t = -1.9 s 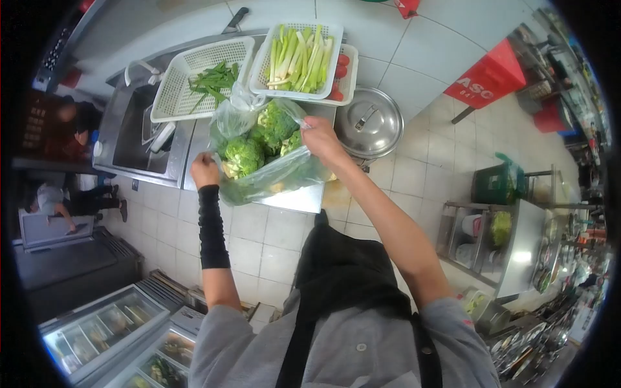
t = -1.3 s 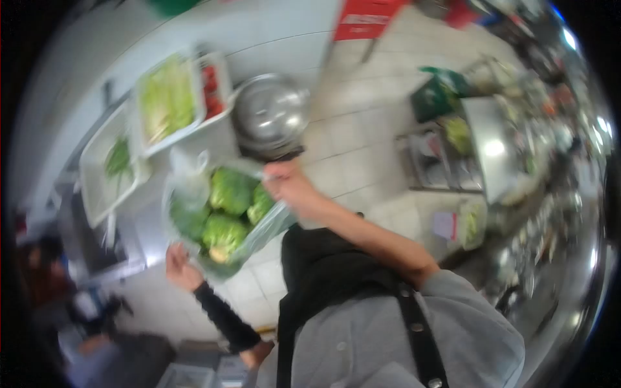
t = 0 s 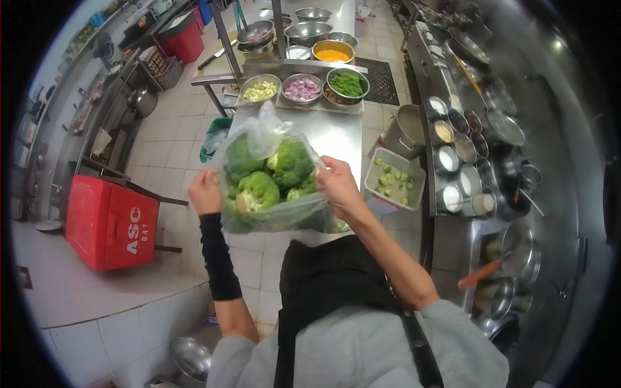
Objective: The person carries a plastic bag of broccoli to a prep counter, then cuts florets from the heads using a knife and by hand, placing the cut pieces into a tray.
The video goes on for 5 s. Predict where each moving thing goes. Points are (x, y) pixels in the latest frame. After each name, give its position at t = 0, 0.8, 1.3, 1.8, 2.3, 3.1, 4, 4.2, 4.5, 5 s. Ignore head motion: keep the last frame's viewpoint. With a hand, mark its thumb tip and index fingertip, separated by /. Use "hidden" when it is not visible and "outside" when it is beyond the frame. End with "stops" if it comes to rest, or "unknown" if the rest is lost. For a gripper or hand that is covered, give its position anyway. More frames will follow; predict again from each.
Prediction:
clear plastic bag of broccoli: (272, 177) (294, 170) (301, 167) stops
large black-handled knife: (215, 56) (215, 56) (215, 56) (215, 56) hidden hidden (341, 103) (330, 129) (322, 146) (333, 139)
broccoli head with pale stem: (257, 192) (277, 165) (277, 167) (277, 167) (277, 167) (277, 167) (276, 161) (277, 162) (289, 162) (287, 163)
left hand: (216, 182)/(218, 179) (247, 170)/(240, 156) (258, 177)/(247, 167) (287, 230)/(272, 233) (296, 230)/(280, 233) (333, 85)/(318, 83) (276, 161)/(250, 168) (280, 164)/(258, 167) (294, 171)/(278, 160) (291, 171)/(265, 160)
right hand: (331, 180)/(325, 178) (349, 141)/(346, 143) (292, 76)/(290, 82) (203, 84)/(202, 80) (204, 70)/(202, 68) (216, 37)/(214, 35) (357, 136)/(360, 143) (347, 155)/(350, 158) (340, 168)/(345, 172) (349, 163)/(351, 167)

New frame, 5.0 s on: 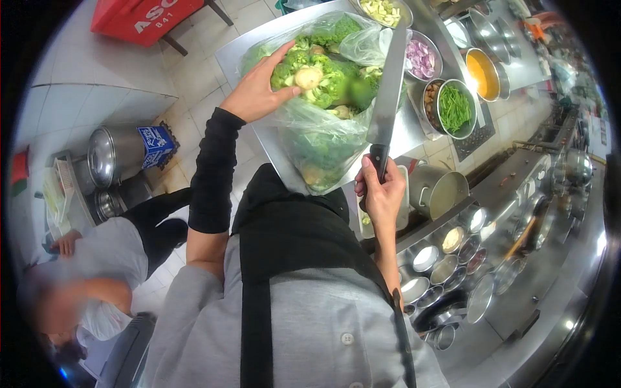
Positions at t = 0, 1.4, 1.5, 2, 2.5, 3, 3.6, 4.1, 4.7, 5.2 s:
large black-handled knife: (385, 116) (374, 139) (360, 148) (362, 152) (384, 150) (393, 157) (350, 146) (346, 150) (335, 130) (400, 139)
broccoli head with pale stem: (310, 78) (326, 80) (326, 81) (325, 80) (315, 78) (315, 78) (304, 77) (303, 78) (319, 72) (316, 67)
handful of cut broccoli florets: hidden hidden hidden hidden hidden hidden (273, 100) (264, 104) (277, 83) (275, 97)
left hand: (302, 89)/(295, 48) (306, 86)/(297, 73) (307, 86)/(300, 73) (310, 89)/(302, 74) (286, 79)/(287, 65) (299, 59)/(287, 55) (286, 77)/(276, 77) (282, 85)/(274, 83) (301, 83)/(283, 79) (266, 90)/(283, 74)
right hand: (365, 158)/(362, 162) (378, 207)/(391, 173) (373, 221)/(380, 184) (383, 234)/(378, 185) (393, 242)/(400, 194) (388, 225)/(398, 217) (368, 216)/(368, 174) (376, 222)/(355, 161) (369, 212)/(355, 148) (405, 230)/(423, 184)

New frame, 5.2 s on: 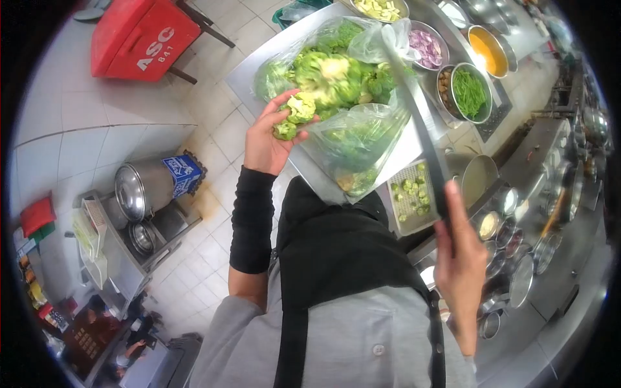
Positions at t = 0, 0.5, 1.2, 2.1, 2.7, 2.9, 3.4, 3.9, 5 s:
large black-handled knife: (423, 136) (539, 207) (481, 171) (475, 150) (361, 145) (359, 145) (357, 136) (366, 144) (417, 150)
broccoli head with pale stem: (328, 80) (328, 80) (328, 80) (326, 81) (332, 83) (332, 84) (334, 80) (327, 79) (315, 75)
handful of cut broccoli florets: (295, 114) (419, 223) hidden hidden hidden hidden hidden hidden hidden
handful of cut broccoli florets: hidden hidden hidden hidden hidden hidden hidden (284, 89) (259, 49)
left hand: (285, 110)/(297, 91) (421, 222)/(425, 212) (371, 136)/(378, 129) (307, 79)/(305, 60) (314, 88)/(304, 73) (317, 84)/(303, 75) (323, 87)/(306, 79) (296, 84)/(286, 74) (288, 46)/(269, 55)
right hand: (441, 227)/(451, 180) (511, 245)/(541, 229) (459, 228)/(477, 206) (458, 194)/(455, 193) (386, 211)/(383, 164) (385, 222)/(379, 168) (385, 224)/(378, 162) (396, 217)/(390, 163) (418, 211)/(425, 189)

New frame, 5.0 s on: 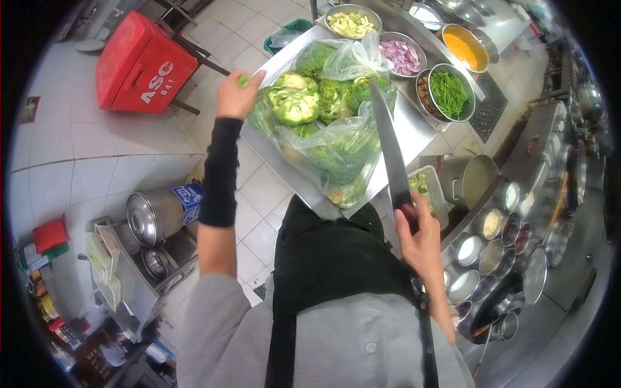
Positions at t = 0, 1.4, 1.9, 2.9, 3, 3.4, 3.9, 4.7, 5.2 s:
large black-handled knife: (393, 155) (318, 129) (548, 206) (456, 150) (431, 134) (390, 133) (354, 136) (351, 153) (342, 137)
broccoli head with pale stem: (294, 99) (294, 99) (294, 99) (300, 101) (297, 99) (301, 103) (314, 109) (317, 107) (319, 104)
handful of cut broccoli florets: (244, 81) (261, 121) (396, 221) hidden hidden hidden hidden hidden hidden
left hand: (268, 76)/(254, 85) (274, 117)/(269, 114) (394, 225)/(399, 214) (291, 91)/(300, 79) (280, 86)/(287, 70) (288, 88)/(287, 77) (304, 120)/(297, 102) (307, 118)/(293, 105) (311, 118)/(297, 109)
right hand: (401, 214)/(405, 192) (369, 179)/(343, 133) (524, 239)/(558, 216) (444, 205)/(459, 177) (429, 194)/(442, 163) (398, 186)/(406, 154) (377, 191)/(377, 147) (387, 212)/(367, 165) (379, 199)/(362, 152)

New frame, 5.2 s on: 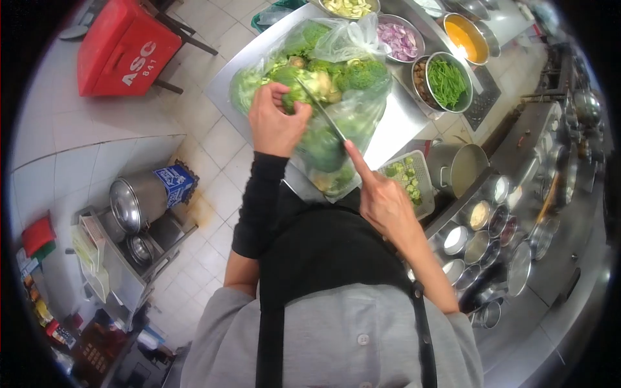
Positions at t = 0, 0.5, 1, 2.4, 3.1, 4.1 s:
large black-handled knife: (332, 124) (345, 135) (446, 125) (390, 190) (377, 192) (370, 147)
handful of cut broccoli florets: (289, 102) (286, 100) (286, 117) hidden hidden hidden
left hand: (298, 103)/(284, 92) (287, 107)/(273, 92) (273, 130)/(281, 90) (448, 218)/(443, 201) outside/(451, 387) (451, 336)/(447, 324)
right hand: (369, 191)/(354, 142) (391, 193)/(367, 138) (444, 193)/(460, 151) (388, 247)/(385, 237) (387, 237)/(391, 205) (377, 189)/(388, 154)

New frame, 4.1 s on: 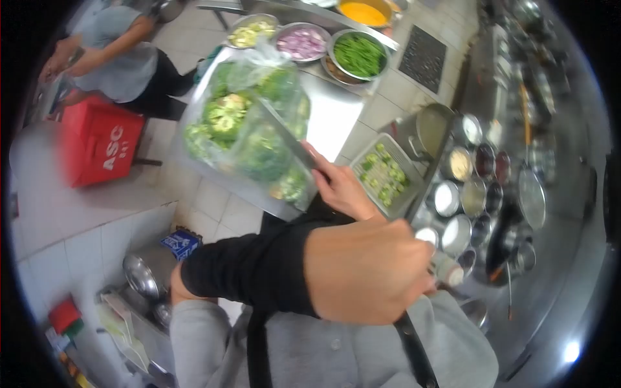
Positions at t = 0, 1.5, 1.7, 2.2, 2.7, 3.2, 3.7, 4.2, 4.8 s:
large black-handled knife: (291, 141) (244, 134) (242, 136) (234, 133) (237, 132) (248, 136) (252, 146) (237, 140) (252, 143)
handful of cut broccoli florets: hidden hidden hidden (207, 133) (189, 133) (206, 136) (210, 142) (203, 142) (201, 120)
left hand: (420, 285)/(414, 273) (212, 129)/(204, 126) (210, 128)/(202, 126) (208, 129)/(199, 125) (192, 118)/(192, 122) (215, 126)/(206, 122) (219, 133)/(209, 128) (209, 134)/(204, 129) (212, 121)/(207, 112)
right hand: (317, 175)/(309, 139) (303, 172)/(261, 135) (302, 169)/(261, 135) (295, 165)/(254, 131) (293, 166)/(254, 132) (301, 171)/(263, 133) (305, 184)/(268, 143) (292, 184)/(255, 139) (300, 182)/(267, 139)

